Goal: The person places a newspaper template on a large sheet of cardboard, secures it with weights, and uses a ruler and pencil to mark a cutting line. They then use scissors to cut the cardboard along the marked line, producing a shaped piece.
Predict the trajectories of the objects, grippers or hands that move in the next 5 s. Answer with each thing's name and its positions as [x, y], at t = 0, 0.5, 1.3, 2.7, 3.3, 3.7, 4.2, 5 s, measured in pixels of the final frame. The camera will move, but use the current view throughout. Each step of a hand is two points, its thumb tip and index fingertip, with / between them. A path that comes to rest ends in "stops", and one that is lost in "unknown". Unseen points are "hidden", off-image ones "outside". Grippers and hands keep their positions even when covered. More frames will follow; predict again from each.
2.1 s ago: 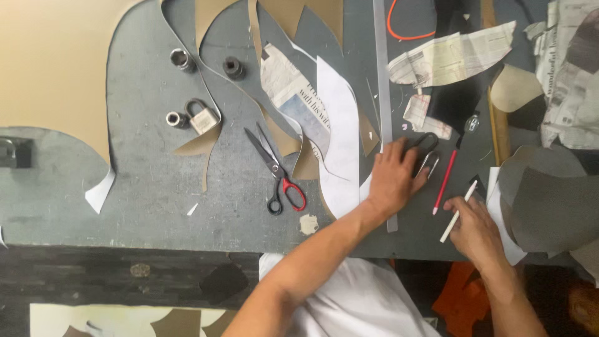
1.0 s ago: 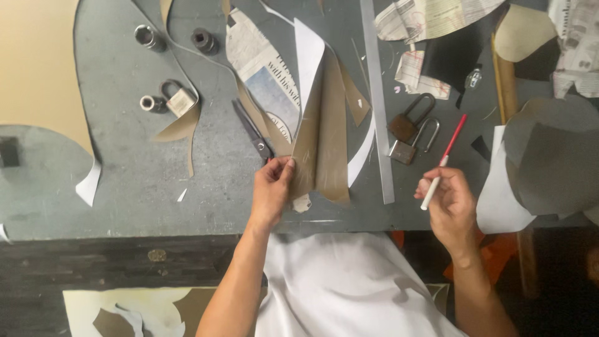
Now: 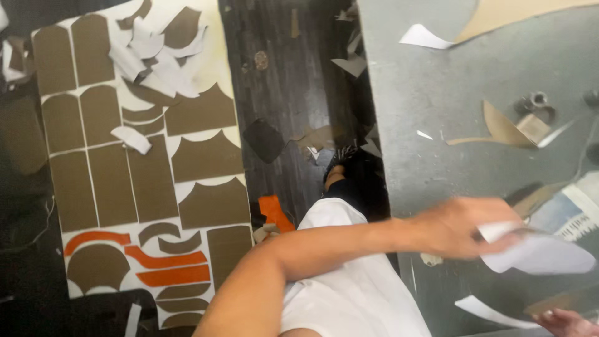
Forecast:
white pencil: [551, 333] [529, 293] [498, 300] outside stops
white and tan cut piece: [533, 251] [107, 78] hidden hidden hidden hidden hidden hidden
black round weight with strap: [547, 3] [547, 3] [547, 3] [472, 280] outside outside [523, 333] hidden
left hand: [504, 244]/[516, 228] [132, 100]/[113, 86] [360, 33]/[358, 1] [401, 253]/[439, 249] [490, 293]/[511, 285] [466, 293]/[488, 288] [469, 297]/[487, 293] [489, 308]/[493, 303]
right hand: [551, 303]/[554, 308] [518, 278]/[523, 282] [475, 288]/[473, 277] outside outside outside outside outside

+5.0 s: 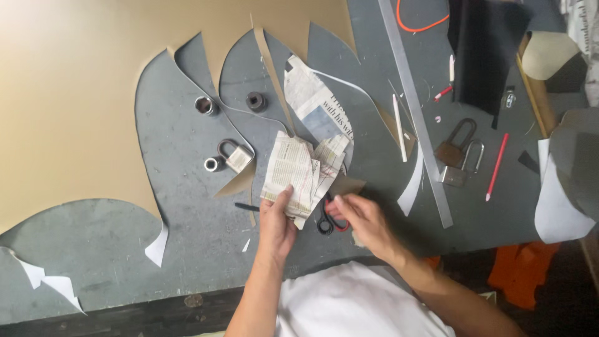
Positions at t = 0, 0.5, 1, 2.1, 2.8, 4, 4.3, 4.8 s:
black round weight with strap: hidden hidden [293, 219] [293, 219] [293, 219] [285, 195] [290, 203] [361, 133]
leaf-shaped newspaper template with blue picture: [318, 108] [318, 108] [315, 112] [288, 165] outside hidden hidden hidden
long yellowish newspaper template: [304, 176] [297, 197] [245, 208] [292, 212] outside hidden hidden hidden
large tan cardboard sheet: [84, 61] [84, 61] [84, 61] [84, 61] [84, 61] [103, 61] [98, 48] [106, 47]
left hand: [288, 191]/[290, 177] [280, 225]/[271, 207] [242, 234]/[192, 222] [283, 185]/[266, 153] outside [54, 213]/[28, 217] [57, 217]/[31, 212] [57, 226]/[30, 223]
right hand: [334, 199]/[325, 207] [330, 125]/[318, 132] [340, 131]/[340, 119] [315, 222]/[304, 196] [328, 199]/[333, 184] [293, 211]/[296, 187] [291, 223]/[295, 193] [356, 143]/[363, 119]

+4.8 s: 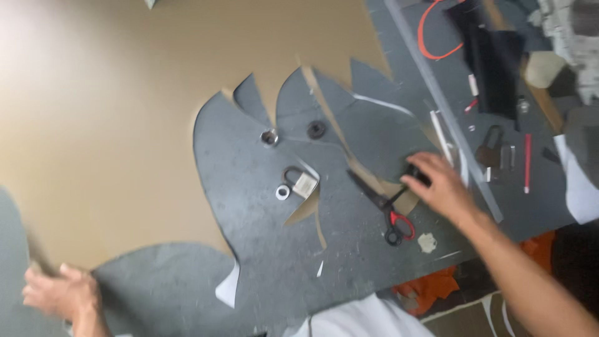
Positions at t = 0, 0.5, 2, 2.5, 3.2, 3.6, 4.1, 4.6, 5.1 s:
black round weight with strap: [421, 174] [430, 150] stops
leaf-shaped newspaper template with blue picture: hidden hidden outside outside outside outside [183, 94] [218, 176] [230, 175]
large tan cardboard sheet: [140, 75] [124, 114] [50, 165] [85, 168] outside stops
left hand: [66, 268]/[35, 266] [61, 297]/[56, 295] [94, 308]/[107, 324] outside [157, 161]/[137, 144] [204, 31]/[175, 10] [177, 165]/[175, 162] [210, 276]/[210, 276] [228, 257]/[202, 226]
right hand: [404, 181]/[409, 159] [372, 222]/[367, 199] [307, 69]/[305, 38] [308, 98]/[305, 74] [302, 236]/[301, 215] [341, 295]/[343, 281] [339, 265]/[340, 250] [272, 280]/[264, 267] [268, 301]/[264, 285]

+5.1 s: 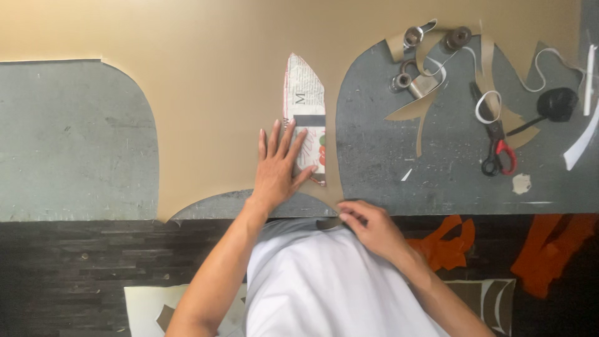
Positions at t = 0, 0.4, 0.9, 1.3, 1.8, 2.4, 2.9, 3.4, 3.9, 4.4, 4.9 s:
leaf-shaped newspaper template with blue picture: [305, 117] [302, 126] stops
narrow silver socket: [402, 81] [402, 81] [402, 81] [402, 81] [402, 81] [402, 81] [402, 81] [402, 81] [402, 81] [332, 135] [315, 168]
left hand: [315, 167]/[303, 129] [311, 173]/[298, 135] [313, 128]/[315, 107] [306, 97]/[311, 71] [311, 162]/[317, 140] [312, 184]/[311, 140] [314, 186]/[312, 142] [314, 182]/[314, 140] [314, 191]/[315, 139] [311, 191]/[300, 127] [305, 184]/[301, 127]
right hand: [342, 217]/[339, 204] [329, 174]/[332, 157] [319, 176]/[320, 149] [319, 181]/[321, 153] [316, 183]/[321, 155] [313, 194]/[338, 156] [315, 194]/[340, 155] [315, 195]/[340, 156] [368, 123]/[392, 98] [327, 143]/[336, 123] [342, 153]/[351, 117]

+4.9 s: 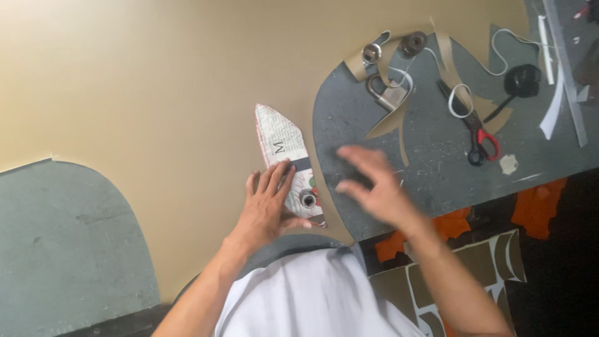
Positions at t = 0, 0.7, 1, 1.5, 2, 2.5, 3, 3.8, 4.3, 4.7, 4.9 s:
white pencil: [546, 50] [546, 50] [546, 50] [546, 50] [546, 50] [546, 50] [546, 50] [546, 50] [546, 50] [554, 57] [562, 53]
leaf-shaped newspaper template with blue picture: [290, 165] [299, 178] [303, 180] [305, 170] stops
dark metal socket: [414, 43] [414, 43] [405, 66] [428, 69] [279, 137] [287, 122] stops
wide silver socket: [371, 53] [371, 53] [371, 53] [371, 53] [371, 53] [379, 72] [337, 130] [312, 153] stops
left hand: [310, 226]/[289, 166] [286, 164]/[277, 138] [282, 158]/[276, 131] [277, 153]/[270, 123] [266, 154]/[265, 121] [272, 151]/[268, 117] [280, 149]/[272, 108] [326, 222]/[308, 185] [330, 231]/[315, 187] [332, 229]/[316, 182] [333, 227]/[319, 179]
right hand: [340, 188]/[340, 150] [291, 120]/[282, 105] [408, 70]/[402, 47] [420, 72]/[434, 52] [276, 148]/[268, 124] [376, 87]/[375, 61] [332, 145]/[336, 108] [330, 229]/[343, 186] [483, 139]/[487, 129] [552, 59]/[561, 42] [561, 56]/[570, 40]

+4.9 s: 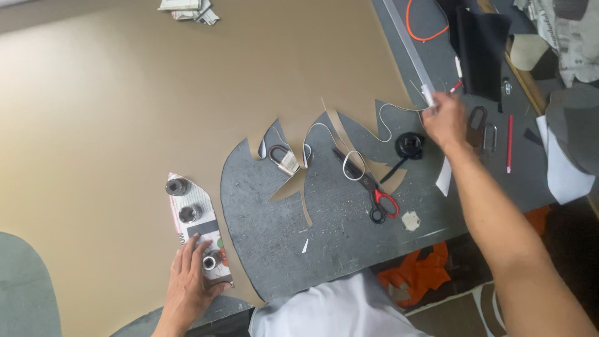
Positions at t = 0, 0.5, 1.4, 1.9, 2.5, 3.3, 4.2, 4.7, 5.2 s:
white pencil: [433, 108] [453, 110] [466, 211] outside outside outside outside stops
long metal ruler: [423, 75] [429, 94] [433, 176] [269, 216] [241, 218] [232, 225] [225, 230] stops
left hand: [227, 286]/[207, 238] [228, 286]/[208, 236] [243, 285]/[226, 237] [214, 254]/[207, 226] [196, 232]/[189, 206] [230, 291]/[214, 243] [227, 296]/[225, 239] stops
right hand: [433, 110]/[436, 97] [433, 116]/[445, 113] [447, 206]/[449, 214] outside outside outside outside stops

